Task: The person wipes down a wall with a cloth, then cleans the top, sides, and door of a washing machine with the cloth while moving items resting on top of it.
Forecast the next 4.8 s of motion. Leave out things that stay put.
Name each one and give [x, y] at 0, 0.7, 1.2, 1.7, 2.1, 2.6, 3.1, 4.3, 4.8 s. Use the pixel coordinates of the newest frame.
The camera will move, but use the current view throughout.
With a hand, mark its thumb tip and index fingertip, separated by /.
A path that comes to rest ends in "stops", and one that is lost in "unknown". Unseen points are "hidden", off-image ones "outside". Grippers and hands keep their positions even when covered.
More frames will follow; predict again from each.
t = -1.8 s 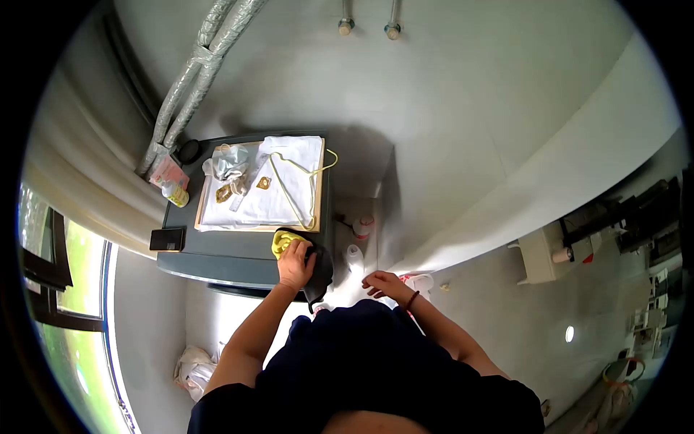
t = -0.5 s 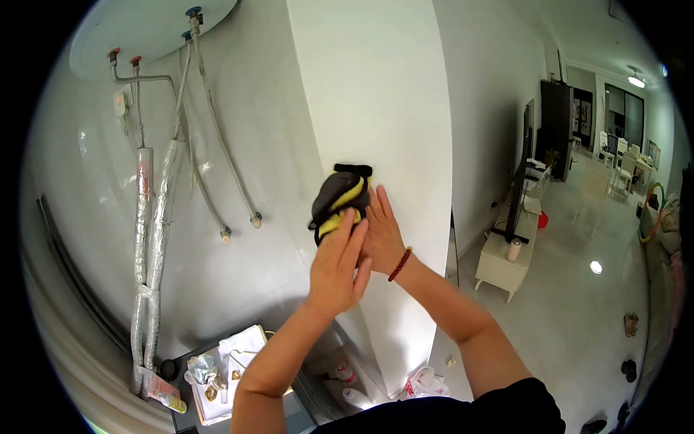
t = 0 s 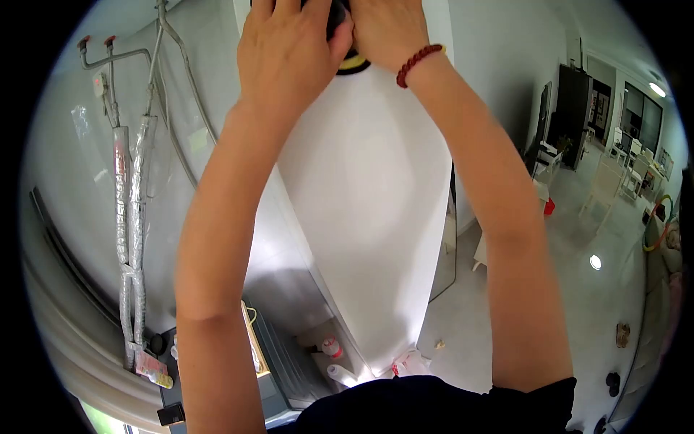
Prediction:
gray and yellow cleaning cloth: [345, 38] [418, 225] [397, 177] [393, 301] [406, 278] [411, 276] [399, 253] [393, 328] [382, 307]
left hand: [338, 16]/outside [386, 266]/[401, 241] [378, 192]/[384, 154] [378, 326]/[381, 311] [389, 310]/[389, 289] [389, 318]/[392, 292] [383, 322]/[383, 298] [382, 361]/[378, 353] [371, 350]/[366, 341]
right hand: outside [405, 242]/[427, 216] [406, 153]/[421, 125] [391, 307]/[398, 290] [408, 284]/[414, 261] [409, 276]/[418, 257] [385, 268]/[393, 240] [405, 322]/[400, 324] [385, 303]/[374, 303]

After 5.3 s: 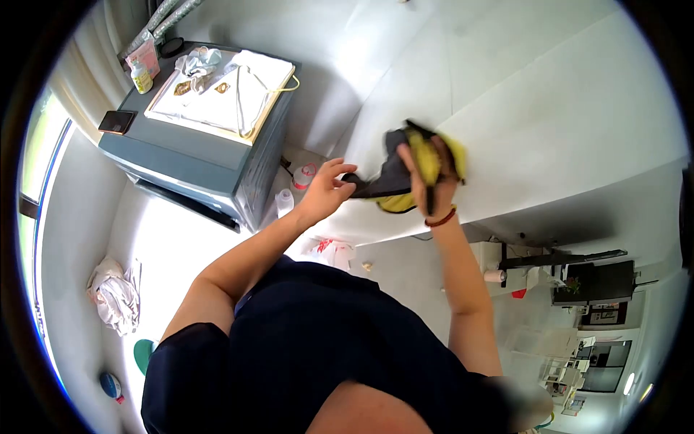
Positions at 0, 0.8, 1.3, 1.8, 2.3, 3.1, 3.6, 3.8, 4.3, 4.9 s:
gray and yellow cleaning cloth: [412, 168] [358, 96] [493, 25] outside hidden hidden outside [444, 3] outside [433, 79]
left hand: [353, 186]/[357, 170] [384, 80]/[394, 70] [538, 73]/[552, 45] outside unknown
right hand: [413, 161]/[412, 152] [428, 63]/[430, 31] [529, 14]/outside outside outside outside outside/[513, 6] outside/[523, 11] outside outside

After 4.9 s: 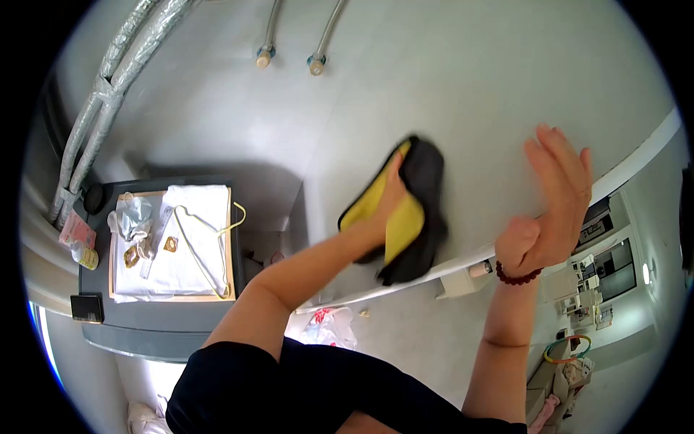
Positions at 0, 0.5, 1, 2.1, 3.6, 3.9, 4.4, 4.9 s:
gray and yellow cleaning cloth: [403, 212] [390, 280] [363, 269] [350, 306] [291, 251] [275, 196] [283, 136] [283, 132]
left hand: [419, 208]/[428, 181] [416, 281]/[417, 274] [396, 264]/[398, 265] [375, 297]/[374, 296] [232, 277]/[235, 266] [232, 241]/[232, 227] [212, 233]/[214, 227] [230, 215]/[230, 207]
right hand: [517, 208]/[532, 143] [516, 181]/[522, 141] [382, 317]/[380, 297] [377, 331]/[372, 320] [271, 244]/[275, 243] [275, 175]/[272, 177] [274, 136]/[280, 132] [284, 123]/[286, 117]

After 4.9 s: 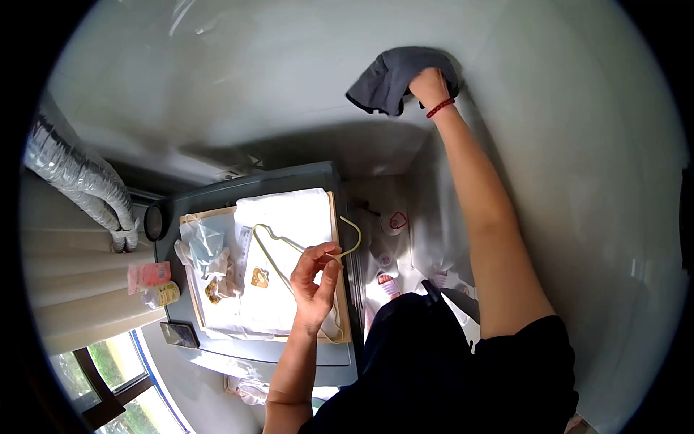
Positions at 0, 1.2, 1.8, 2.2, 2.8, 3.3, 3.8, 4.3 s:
gray and yellow cleaning cloth: [397, 79] outside [347, 71] [243, 104] [273, 397] [272, 392] [237, 372] [234, 373]
left hand: [336, 262]/[333, 246] [313, 294]/[311, 274] [303, 307]/[300, 287] [263, 317]/[252, 288] [225, 396]/[236, 373] [256, 378]/[245, 379] [224, 359]/[215, 362] [227, 379]/[213, 384]
right hand: [397, 66]/[397, 55] outside [309, 52]/[305, 45] [258, 84]/[251, 81] [283, 394]/[248, 392] [281, 399]/[251, 398] [269, 384]/[237, 365] [272, 383]/[241, 368]

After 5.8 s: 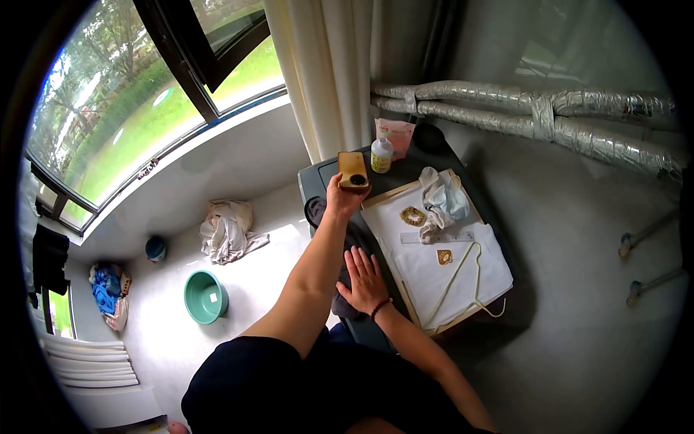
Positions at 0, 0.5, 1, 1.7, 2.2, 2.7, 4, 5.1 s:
gray and yellow cleaning cloth: [347, 250] [341, 256] [336, 262] [308, 189] [313, 180] [304, 215] [303, 231] [282, 197]
left hand: [341, 172]/[353, 167] [357, 168]/[354, 176] [337, 233]/[338, 228] [311, 183]/[303, 168] [314, 169]/[313, 166] [317, 227]/[307, 214] [303, 223]/[302, 219] [280, 192]/[281, 181]

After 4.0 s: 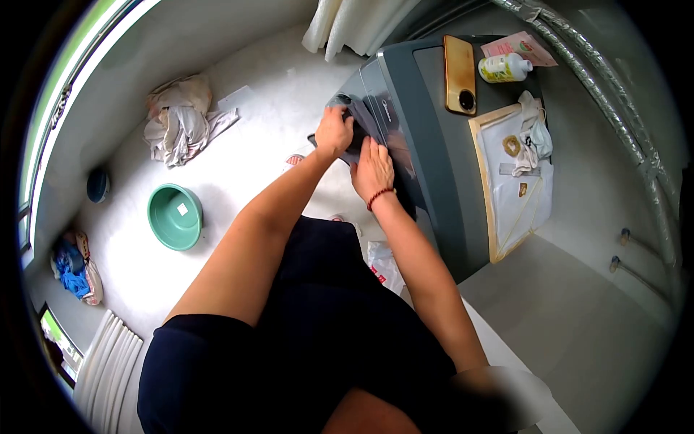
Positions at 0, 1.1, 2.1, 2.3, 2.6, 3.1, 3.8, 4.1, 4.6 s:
gray and yellow cleaning cloth: [354, 130] [402, 117] [462, 233] [462, 246] [450, 180] [463, 266] [472, 279] [456, 279] [468, 272]
left hand: [351, 117]/[343, 108] [390, 104]/[396, 85] [453, 254]/[471, 235] [450, 259]/[470, 239] [435, 162]/[448, 142] [448, 284]/[471, 277] [464, 292]/[483, 285] [458, 289]/[476, 286] [464, 293]/[479, 287]
right hand: [354, 164]/[368, 137] [427, 150]/[426, 131] [438, 257]/[471, 249] [441, 262]/[472, 252] [428, 180]/[453, 167] [442, 286]/[467, 282] [476, 279]/[475, 263] [449, 277]/[454, 263] [462, 267]/[465, 252]

